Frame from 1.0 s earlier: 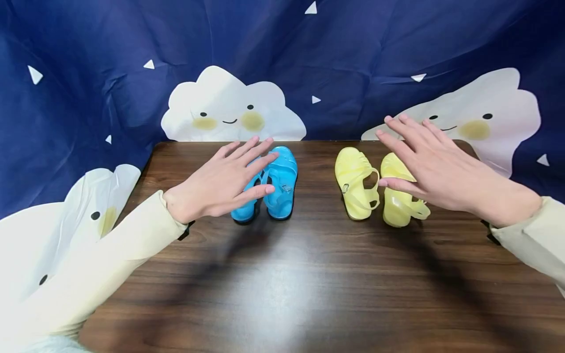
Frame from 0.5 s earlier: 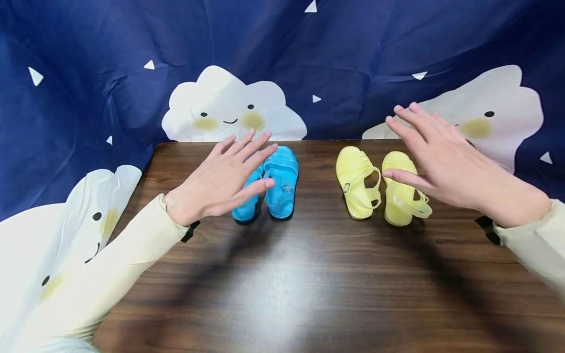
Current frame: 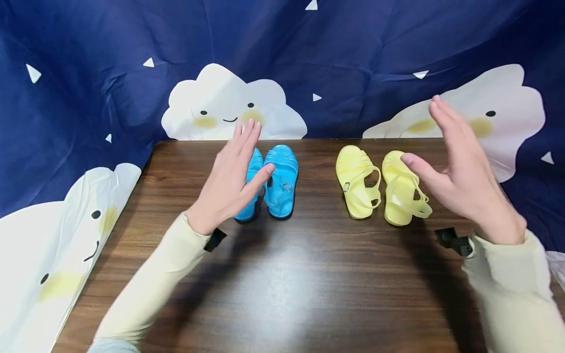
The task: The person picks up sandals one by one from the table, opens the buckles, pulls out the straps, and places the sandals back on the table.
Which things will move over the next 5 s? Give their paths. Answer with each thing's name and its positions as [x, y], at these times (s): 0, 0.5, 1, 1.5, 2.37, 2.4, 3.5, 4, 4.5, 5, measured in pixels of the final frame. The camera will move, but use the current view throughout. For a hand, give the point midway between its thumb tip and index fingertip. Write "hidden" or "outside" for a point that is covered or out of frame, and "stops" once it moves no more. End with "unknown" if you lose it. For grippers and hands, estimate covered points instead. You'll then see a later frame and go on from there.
yellow jelly sandal: [355, 181] [355, 181] [355, 181] [355, 181] [355, 181] [355, 181] [355, 181] [353, 184] [348, 187] [341, 197]
left hand: [273, 146] [284, 157] [319, 171] [332, 177] [346, 184] [346, 184] [355, 187] [350, 190] [342, 193] [336, 203]
right hand: [421, 130] [424, 153] [406, 166] [390, 175] [381, 186] [381, 186] [380, 186] [376, 189] [369, 195] [363, 205]

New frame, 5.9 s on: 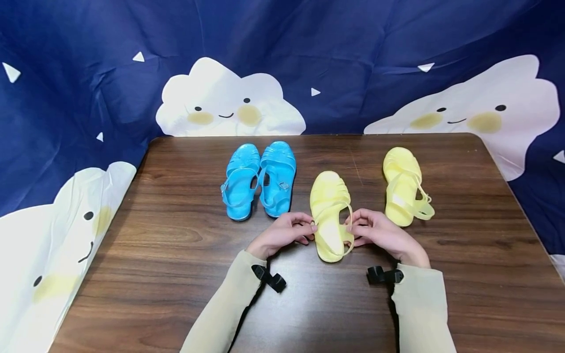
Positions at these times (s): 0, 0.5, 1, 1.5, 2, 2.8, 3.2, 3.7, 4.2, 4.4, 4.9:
yellow jelly sandal: [329, 215] [326, 223] stops
left hand: [324, 227] [319, 236] [317, 240] [317, 241] [318, 242] stops
right hand: [353, 228] [349, 236] [349, 238] [349, 240] [359, 212] [317, 240] [321, 242] stops

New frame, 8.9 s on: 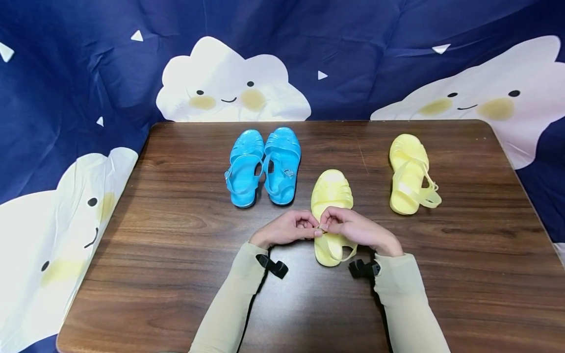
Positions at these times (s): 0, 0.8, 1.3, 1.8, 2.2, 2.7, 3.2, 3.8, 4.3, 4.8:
right hand: [330, 227] [326, 225] [333, 210] [327, 217] [328, 223] stops

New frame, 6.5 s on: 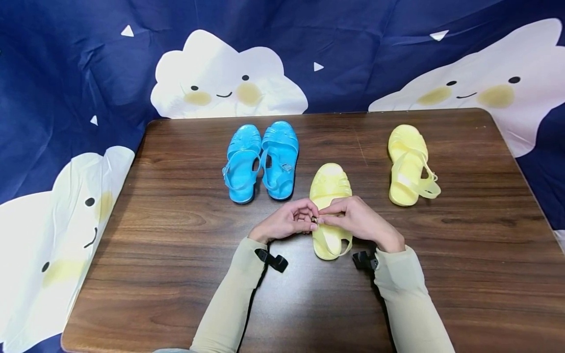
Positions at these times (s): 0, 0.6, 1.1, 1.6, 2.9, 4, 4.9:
right hand: [325, 219] [326, 218] [332, 209] [334, 208] [328, 232] [343, 200] [360, 198]

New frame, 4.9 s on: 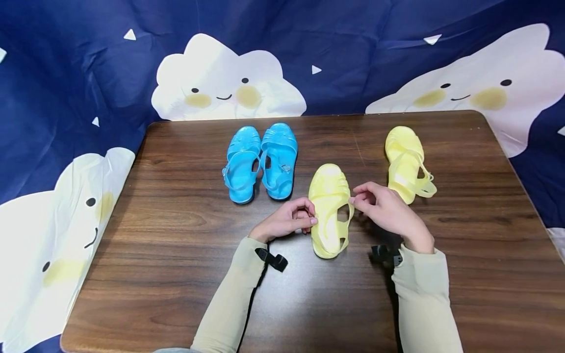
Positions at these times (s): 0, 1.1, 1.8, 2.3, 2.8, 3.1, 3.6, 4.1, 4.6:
yellow jelly sandal: [328, 210] [328, 210] [329, 207] [334, 187] [342, 166] [343, 158] [343, 153] [340, 157] [338, 160]
left hand: [322, 219] [324, 219] [325, 220] [329, 200] [335, 183] [337, 177] [338, 171] stops
right hand: [358, 197] [343, 223] [342, 222] [345, 205] [351, 183] [355, 174] [362, 168] [360, 170] [358, 172]

